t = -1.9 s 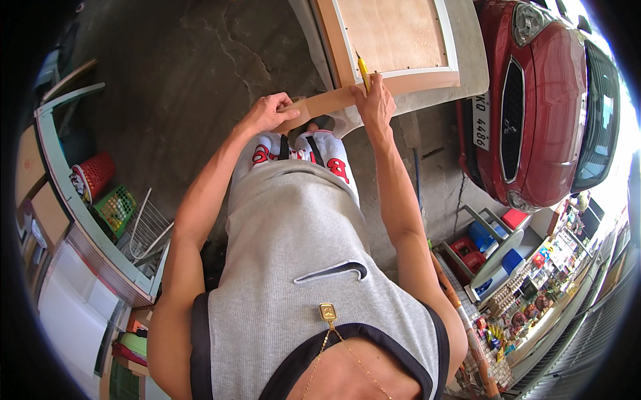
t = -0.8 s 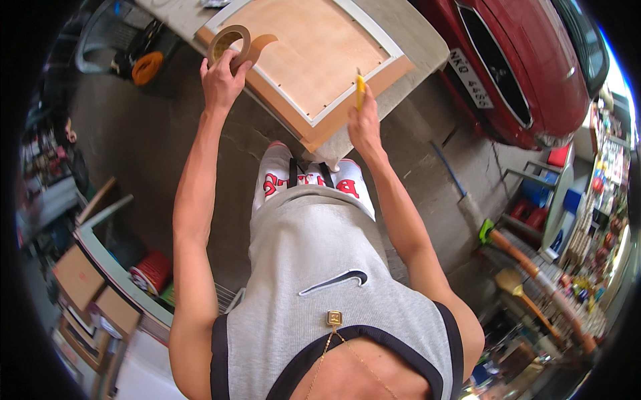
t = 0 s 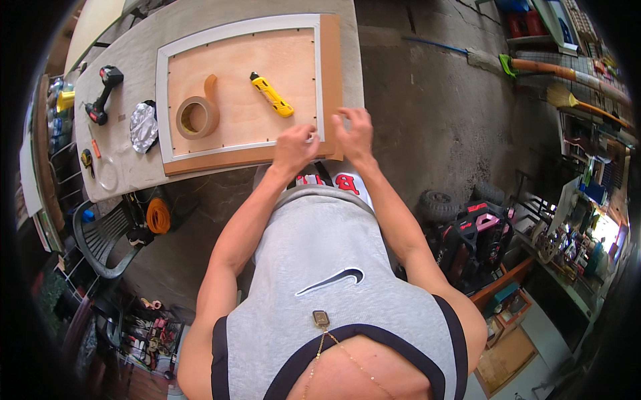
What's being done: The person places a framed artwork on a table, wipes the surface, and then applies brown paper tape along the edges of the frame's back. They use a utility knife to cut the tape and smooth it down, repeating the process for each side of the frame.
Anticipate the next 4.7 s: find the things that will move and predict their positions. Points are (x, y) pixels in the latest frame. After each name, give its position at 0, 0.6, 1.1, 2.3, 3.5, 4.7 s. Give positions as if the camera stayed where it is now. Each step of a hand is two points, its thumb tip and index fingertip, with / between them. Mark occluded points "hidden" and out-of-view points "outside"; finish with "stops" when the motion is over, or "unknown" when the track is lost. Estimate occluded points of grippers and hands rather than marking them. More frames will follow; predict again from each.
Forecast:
left hand: (316, 135)/(312, 132) (322, 127)/(315, 127) (322, 59)/(311, 57) (322, 153)/(315, 154) (321, 101)/(309, 102) (322, 72)/(312, 72)
right hand: (336, 118)/(341, 111) (391, 138)/(394, 135) (400, 156)/(402, 155) (407, 159)/(410, 158) (409, 164)/(411, 163) (399, 174)/(401, 175)

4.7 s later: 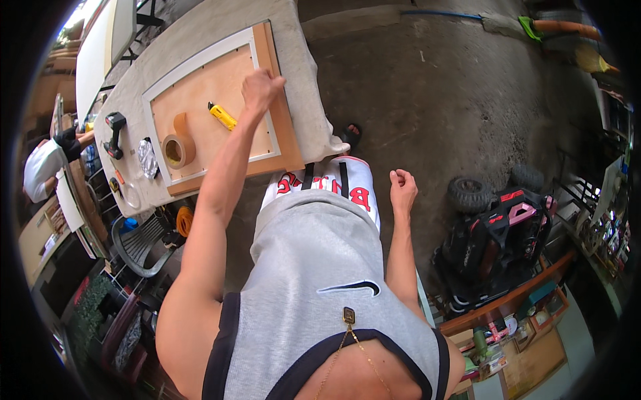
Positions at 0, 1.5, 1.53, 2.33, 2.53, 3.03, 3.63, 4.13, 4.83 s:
left hand: (280, 80)/(271, 82) (298, 162)/(281, 147) (298, 162)/(280, 148) (283, 122)/(257, 104) (281, 107)/(255, 92) (285, 120)/(259, 107) (294, 166)/(274, 147) (293, 166)/(274, 147) (289, 134)/(260, 119)
right hand: (393, 172)/(397, 172) (241, 73)/(236, 52) (239, 77)/(233, 55) (231, 91)/(227, 72) stops

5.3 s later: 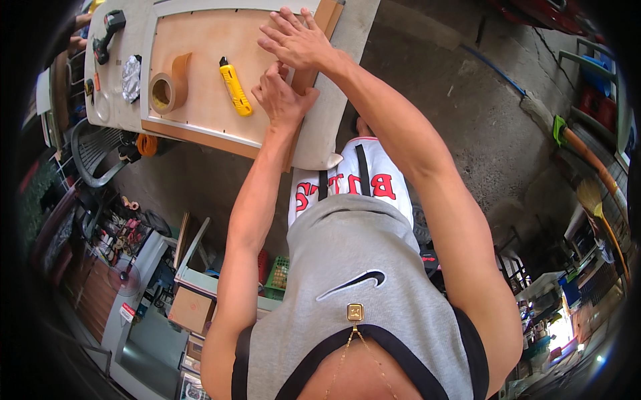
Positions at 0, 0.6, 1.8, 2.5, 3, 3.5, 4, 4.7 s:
left hand: (307, 87)/(283, 62) (317, 52)/(301, 14) (323, 30)/(298, 7) (295, 73)/(292, 62) (293, 71)/(292, 61) (310, 68)/(298, 55) (315, 62)/(301, 52) (314, 52)/(297, 42)
right hand: (272, 45)/(262, 25) (316, 4)/outside (314, 5)/outside (332, 34)/(324, 22) (319, 68)/(314, 50) (303, 136)/(301, 117) (292, 178)/(294, 161) (291, 150)/(298, 149)

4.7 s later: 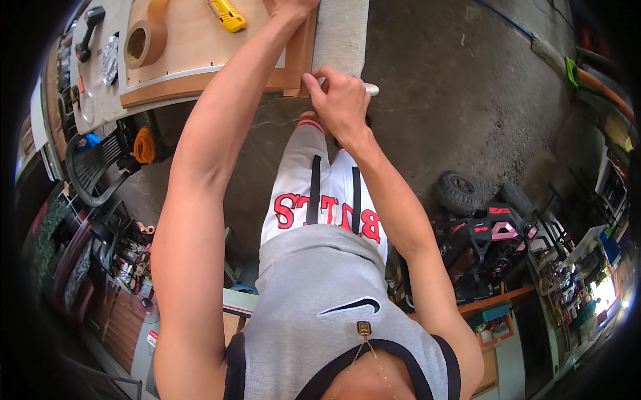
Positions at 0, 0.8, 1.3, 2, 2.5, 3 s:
yellow utility knife: (225, 11) outside (339, 82) (348, 100) (350, 95) (327, 76)
right hand: (307, 78)/(316, 79) (220, 11)/outside (322, 86)/(363, 61) (332, 101)/(346, 101) (324, 100)/(347, 85) (320, 72)/(337, 51)

